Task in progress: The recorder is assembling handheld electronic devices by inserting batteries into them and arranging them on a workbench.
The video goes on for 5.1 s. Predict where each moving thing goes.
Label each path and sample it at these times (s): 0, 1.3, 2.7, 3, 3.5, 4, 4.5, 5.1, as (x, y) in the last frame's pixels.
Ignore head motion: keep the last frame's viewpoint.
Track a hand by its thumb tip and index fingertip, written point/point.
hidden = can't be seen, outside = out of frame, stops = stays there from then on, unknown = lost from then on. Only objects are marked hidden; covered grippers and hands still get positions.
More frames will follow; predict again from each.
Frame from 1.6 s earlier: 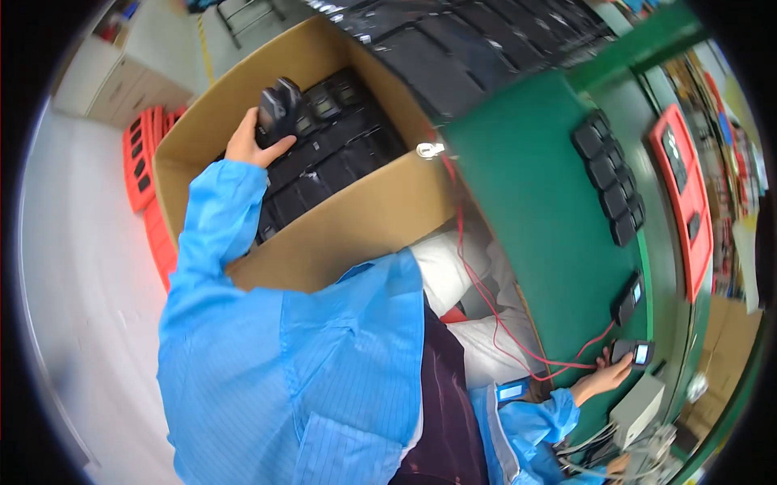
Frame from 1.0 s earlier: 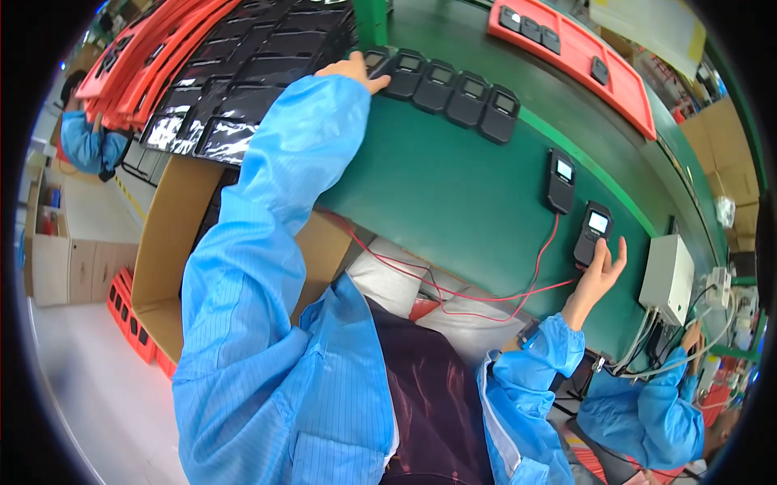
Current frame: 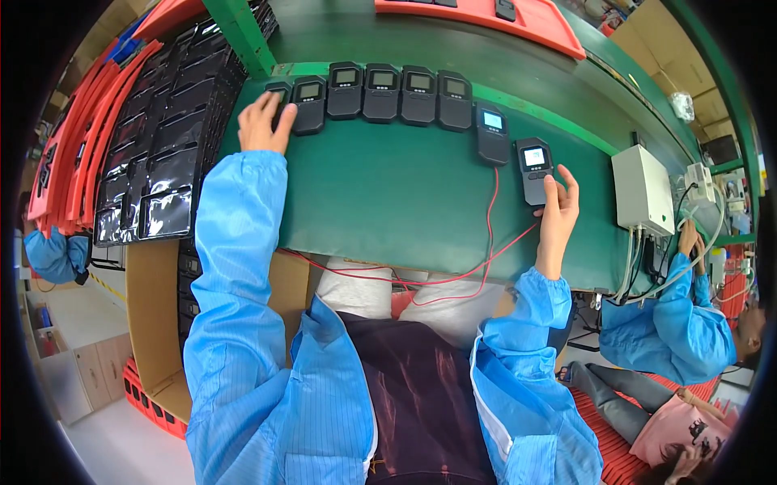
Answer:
pair of black handheld devices: (294, 103) (308, 83) (304, 89) (323, 87) (327, 80) (325, 79) (333, 87) (333, 87)
left hand: (292, 115)/(265, 94) (335, 113)/(339, 95) (320, 118)/(318, 82) (337, 122)/(335, 84) (368, 127)/(366, 79) (363, 115)/(363, 74) (202, 263)/(199, 248) (171, 306)/(163, 300)
right hand: (550, 178)/(559, 167) (470, 111)/(483, 83) (474, 144)/(497, 112) (415, 139)/(428, 105) (420, 137)/(434, 104) (423, 128)/(452, 95) (420, 132)/(448, 102) (422, 131)/(445, 101)

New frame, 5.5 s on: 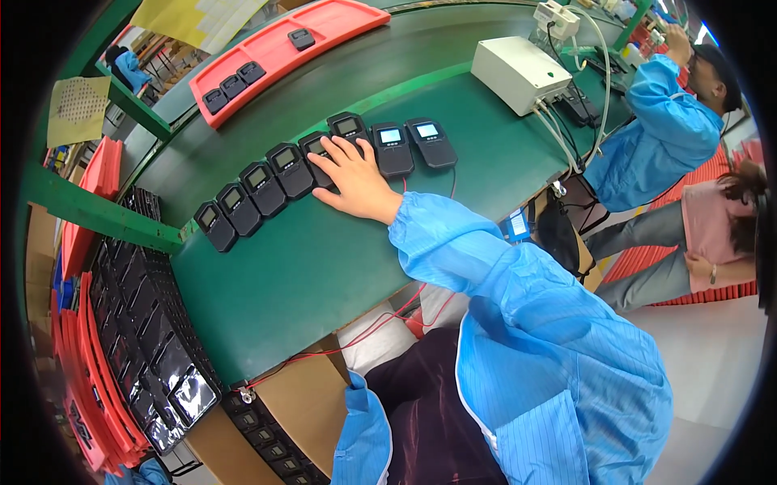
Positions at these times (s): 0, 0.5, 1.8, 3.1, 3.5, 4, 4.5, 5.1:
pair of black handheld devices: hidden hidden (250, 417) (237, 283) (220, 301) (189, 262) (199, 251) (206, 254)
left hand: (263, 454)/(252, 454) (276, 455)/(264, 455) (262, 428)/(240, 429) (289, 286)/(255, 257) (268, 299)/(230, 285) (230, 253)/(201, 238) (250, 244)/(218, 227) (343, 198)/(332, 173)
right hand: (316, 194)/(312, 156) (313, 192)/(308, 155) (325, 186)/(320, 149) (326, 184)/(314, 151) (328, 186)/(315, 154) (318, 182)/(313, 154) (328, 168)/(319, 141) (404, 152)/(415, 114)

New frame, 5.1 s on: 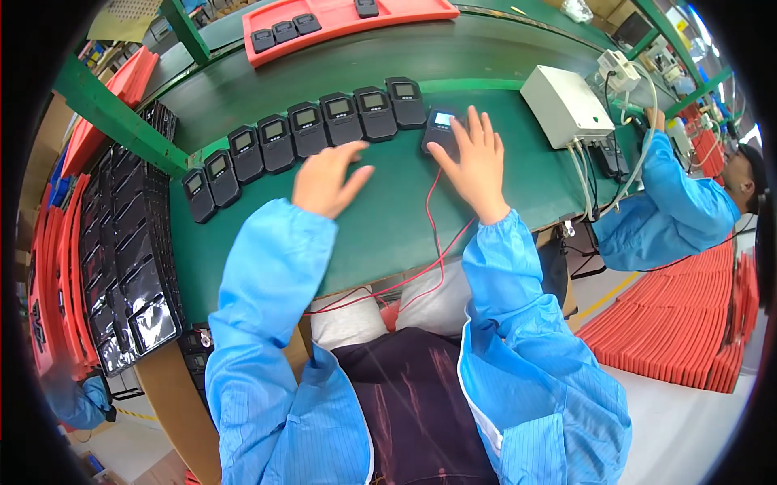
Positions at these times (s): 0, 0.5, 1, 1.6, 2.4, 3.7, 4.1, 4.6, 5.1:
black handheld device with screen: (474, 149) (478, 152) (473, 162) (338, 120) (355, 128) (471, 78) (442, 106) (452, 56) (468, 51)
black handheld device with screen: (439, 131) (452, 135) (417, 170) (347, 139) (331, 147) (351, 165) (359, 184) stops
left hand: (365, 172)/(362, 144) (445, 149)/(429, 120) (394, 188)/(399, 147) (352, 150)/(352, 131) (333, 150)/(321, 125) (346, 156)/(331, 124) (354, 175)/(342, 138) (355, 174)/(345, 140) (349, 171)/(338, 131)
right hand: (437, 147)/(460, 115) (460, 157)/(496, 125) (462, 168)/(494, 132) (373, 129)/(361, 83) (367, 152)/(385, 98) (482, 80)/(478, 78) (465, 106)/(456, 116) (450, 79)/(469, 70) (462, 67)/(482, 54)

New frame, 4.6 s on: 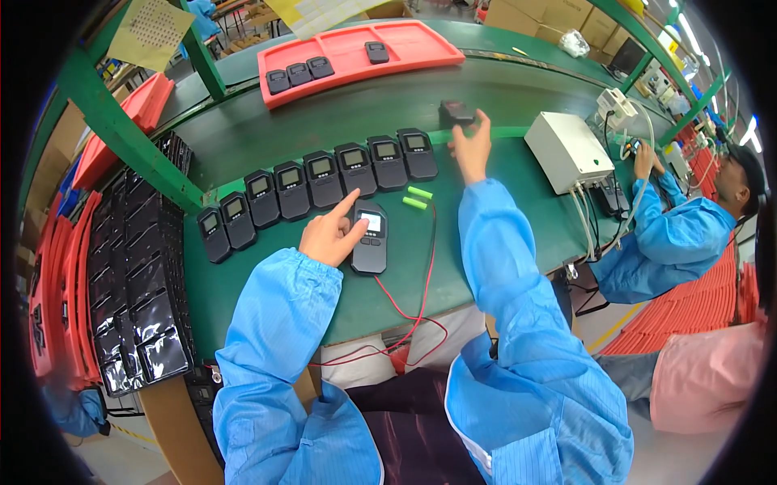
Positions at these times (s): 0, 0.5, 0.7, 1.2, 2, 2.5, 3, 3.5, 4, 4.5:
black handheld device with screen: (458, 114) (478, 106) (529, 105) stops
black handheld device with screen: (369, 236) (382, 226) (371, 228) (370, 242) (388, 257) (364, 208) (341, 216) (337, 219) (342, 213) (354, 219)
left hand: (365, 224)/(356, 191) (359, 221)/(349, 182) (352, 220)/(340, 182) (351, 214)/(336, 178) (377, 260)/(367, 216) (345, 211)/(314, 184) (327, 204)/(318, 182) (309, 189)/(316, 179) (305, 183)/(320, 181) (305, 190)/(321, 186)
right hand: (455, 127)/(473, 117) (465, 114)/(484, 100) (462, 112)/(480, 101) (468, 121)/(490, 109) (394, 154)/(390, 155) (360, 188)/(352, 217) (339, 237)/(343, 243) (330, 231)/(341, 232) (326, 238)/(345, 242) (338, 253)/(352, 247)

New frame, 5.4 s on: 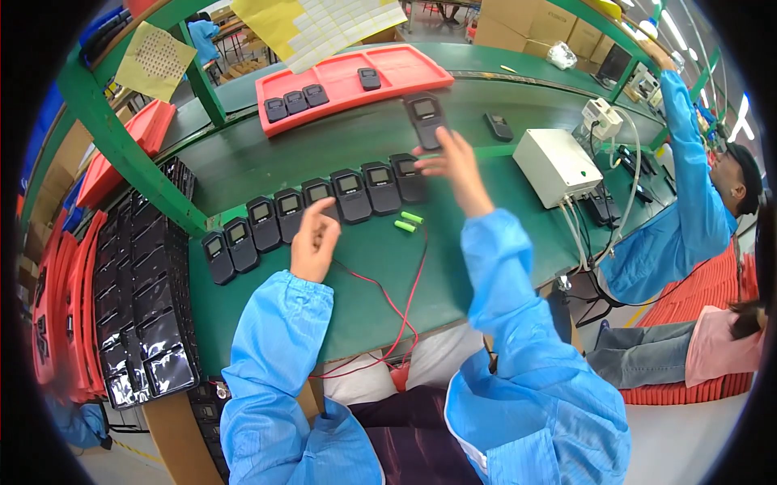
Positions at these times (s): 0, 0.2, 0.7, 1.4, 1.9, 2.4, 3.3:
black handheld device with screen: (426, 121) (415, 119) (427, 139) stops
black handheld device with screen: (408, 178) (408, 178) (406, 178) (401, 182) (337, 214) (305, 224) (291, 223)
pair of green batteries with wire: (408, 222) (408, 222) (408, 222) (408, 222) (408, 222) (376, 240) hidden
left hand: (330, 224)/(326, 200) (339, 231)/(345, 218) (350, 233)/(358, 229) (368, 230)/(367, 221) (330, 209)/(327, 192) (333, 212)/(306, 199) (336, 221)/(294, 199)
right hand: (437, 129)/(423, 132) (437, 131)/(437, 136) (410, 183)/(416, 165) (413, 180)/(428, 152) (419, 213)/(422, 194) (378, 246)/(380, 225) (336, 234)/(327, 212)

